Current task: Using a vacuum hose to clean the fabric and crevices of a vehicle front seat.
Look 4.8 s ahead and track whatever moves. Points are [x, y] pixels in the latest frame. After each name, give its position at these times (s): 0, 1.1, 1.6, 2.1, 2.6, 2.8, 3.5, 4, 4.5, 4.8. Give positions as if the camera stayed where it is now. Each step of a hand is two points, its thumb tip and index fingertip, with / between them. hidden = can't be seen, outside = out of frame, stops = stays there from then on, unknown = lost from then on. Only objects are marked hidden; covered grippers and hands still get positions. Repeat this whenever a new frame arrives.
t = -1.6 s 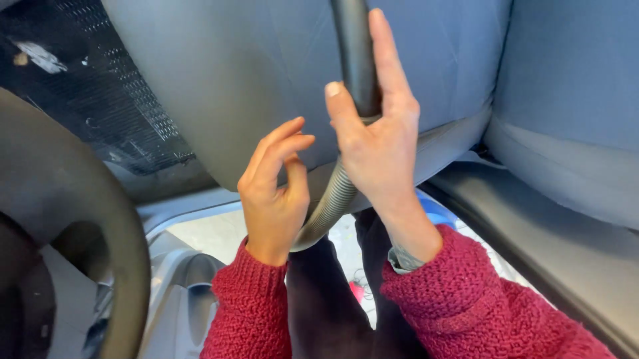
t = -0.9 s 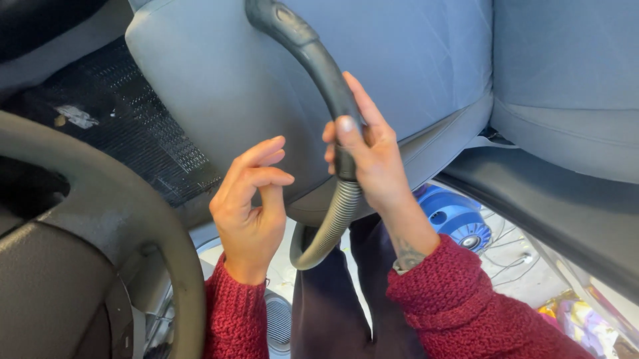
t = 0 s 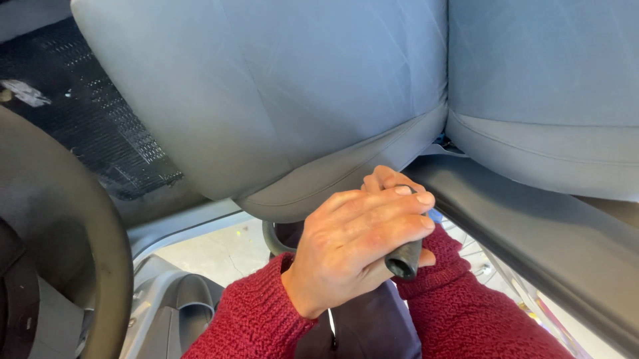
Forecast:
grey ribbed vacuum hose with black handle and nozzle: [405, 255] [378, 108] [430, 82] [350, 96] [448, 51] [373, 69] [462, 35] [434, 26] [337, 69] [346, 78]
left hand: [431, 257]/[423, 219] [280, 161]/[283, 147] [283, 165]/[287, 153] [279, 168]/[284, 158] [278, 168]/[284, 158] [277, 168]/[283, 157] [282, 169]/[287, 159] [280, 170]/[284, 159] stops
right hand: [421, 163]/[410, 177] [353, 112]/[379, 66] [412, 82]/[451, 35] [327, 99]/[346, 43] [422, 43]/outside [355, 60]/[387, 6] [435, 17]/[450, 6] [400, 20]/outside [316, 68]/[332, 10] [324, 79]/[339, 13]

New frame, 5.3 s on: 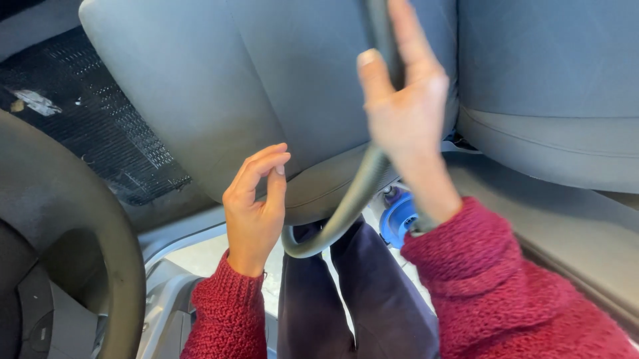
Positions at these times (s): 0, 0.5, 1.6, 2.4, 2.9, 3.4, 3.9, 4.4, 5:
grey ribbed vacuum hose with black handle and nozzle: [389, 55] [411, 60] [445, 66] [452, 70] [343, 105] [404, 96] [397, 100] [390, 109] [431, 105]
left hand: [282, 165]/[286, 155] [285, 165]/[290, 155] [284, 164]/[288, 155] [288, 162]/[292, 153] [293, 164]/[297, 153] [297, 161]/[301, 152] [301, 160]/[306, 150] stops
right hand: [370, 54]/[397, 9] [390, 68]/[419, 18] [428, 68]/[460, 23] [430, 73]/[462, 32] [332, 113]/[346, 69] [387, 99]/[418, 51] [384, 107]/[408, 65] [375, 114]/[405, 72] [416, 110]/[447, 72]

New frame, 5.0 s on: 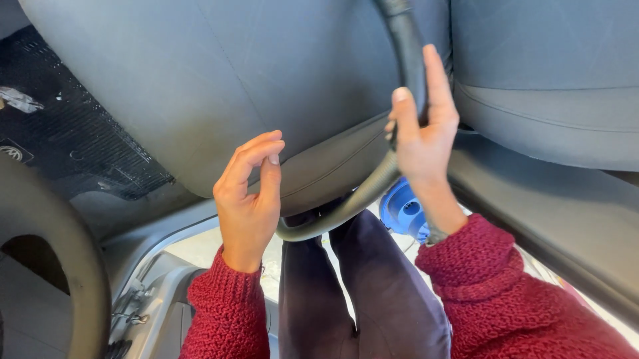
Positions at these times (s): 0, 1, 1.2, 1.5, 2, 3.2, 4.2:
grey ribbed vacuum hose with black handle and nozzle: [414, 85] [408, 96] [435, 81] [359, 109] [415, 82] [399, 109] [348, 142]
left hand: [274, 155]/[279, 145] [277, 154]/[283, 145] [280, 154]/[285, 145] [282, 156]/[288, 147] [291, 160]/[298, 152] [302, 163]/[308, 157] [302, 167]/[308, 159]
right hand: [397, 92]/[429, 46] [393, 103]/[423, 60] [418, 87]/[449, 49] [344, 112]/[370, 70] [400, 81]/[426, 42] [388, 111]/[420, 74] [340, 157]/[359, 116]

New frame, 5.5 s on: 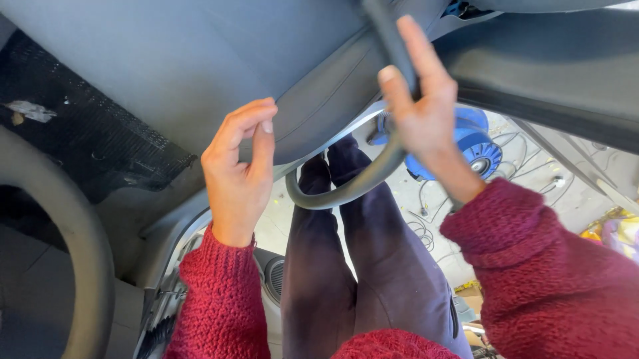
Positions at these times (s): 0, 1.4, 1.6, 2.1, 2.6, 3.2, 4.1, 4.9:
grey ribbed vacuum hose with black handle and nozzle: [399, 62] [328, 124] [358, 102] [402, 88] [432, 78] [401, 110] [385, 174] [305, 156]
left hand: [265, 121]/[269, 109] [276, 106]/[281, 93] [277, 104]/[282, 90] [292, 104]/[296, 90] [301, 102]/[306, 89] [297, 102]/[302, 89] [397, 198]/[366, 144] [324, 151]/[273, 113]
right hand: [385, 75]/[407, 26] [331, 135]/[340, 87] [357, 122]/[365, 79] [392, 104]/[419, 54] [414, 94]/[437, 48] [393, 128]/[415, 80] [370, 212]/[356, 188] [321, 248]/[297, 209]

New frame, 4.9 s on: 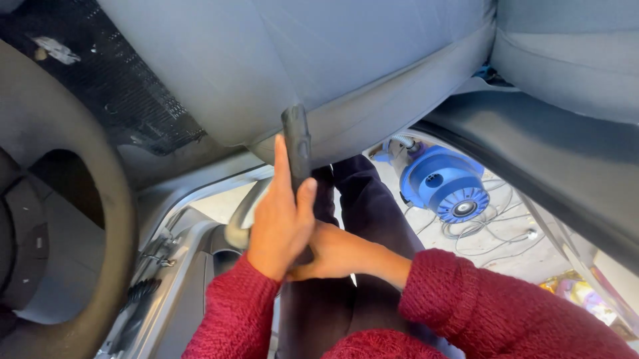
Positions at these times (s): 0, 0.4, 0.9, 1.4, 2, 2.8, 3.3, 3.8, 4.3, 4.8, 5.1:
grey ribbed vacuum hose with black handle and nozzle: [300, 184] [292, 136] [265, 156] [265, 159] [252, 169] [216, 129] [187, 139] [230, 182] [233, 215] [238, 218] [236, 187]
left hand: [317, 186]/[281, 141] [301, 152]/[280, 104] [277, 162]/[259, 114] [271, 159]/[250, 115] [260, 172]/[239, 132] [232, 136]/[198, 107] [209, 136]/[175, 119] [245, 185]/[220, 152] [244, 184]/[214, 157] [233, 190]/[202, 170] [244, 194]/[218, 165]
right hand: [292, 269]/[279, 227] [353, 148]/[342, 133] [346, 91]/[334, 70] [341, 93]/[326, 75] [331, 99]/[316, 81] [314, 109]/[298, 92] [305, 109]/[289, 92] [300, 111]/[284, 94] [292, 117]/[276, 102] [284, 121]/[269, 111] [277, 119]/[265, 118]

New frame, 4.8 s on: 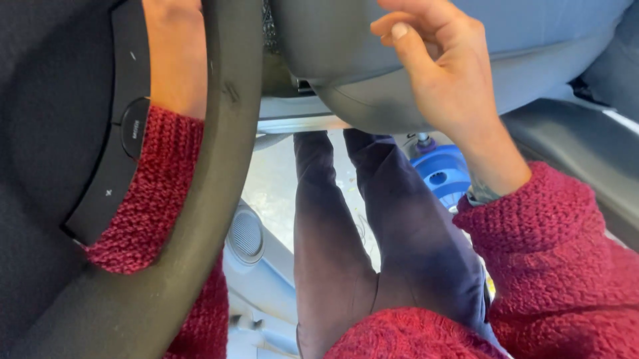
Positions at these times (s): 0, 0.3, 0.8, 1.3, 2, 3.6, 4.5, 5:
grey ribbed vacuum hose with black handle and nozzle: [268, 141] [266, 107] [258, 76] hidden hidden [276, 132] outside outside
left hand: [267, 106]/[256, 55] [269, 121]/[259, 68] [263, 115]/[250, 63] [258, 119]/[252, 98] [250, 106]/[246, 93] [265, 0]/outside outside outside
right hand: [398, 22]/[383, 5] [399, 12]/[382, 7] [402, 18]/[389, 12] [402, 21]/[388, 15] [405, 24]/[395, 25] [431, 15]/[419, 2] [263, 168]/[256, 117] [364, 79]/[327, 65]

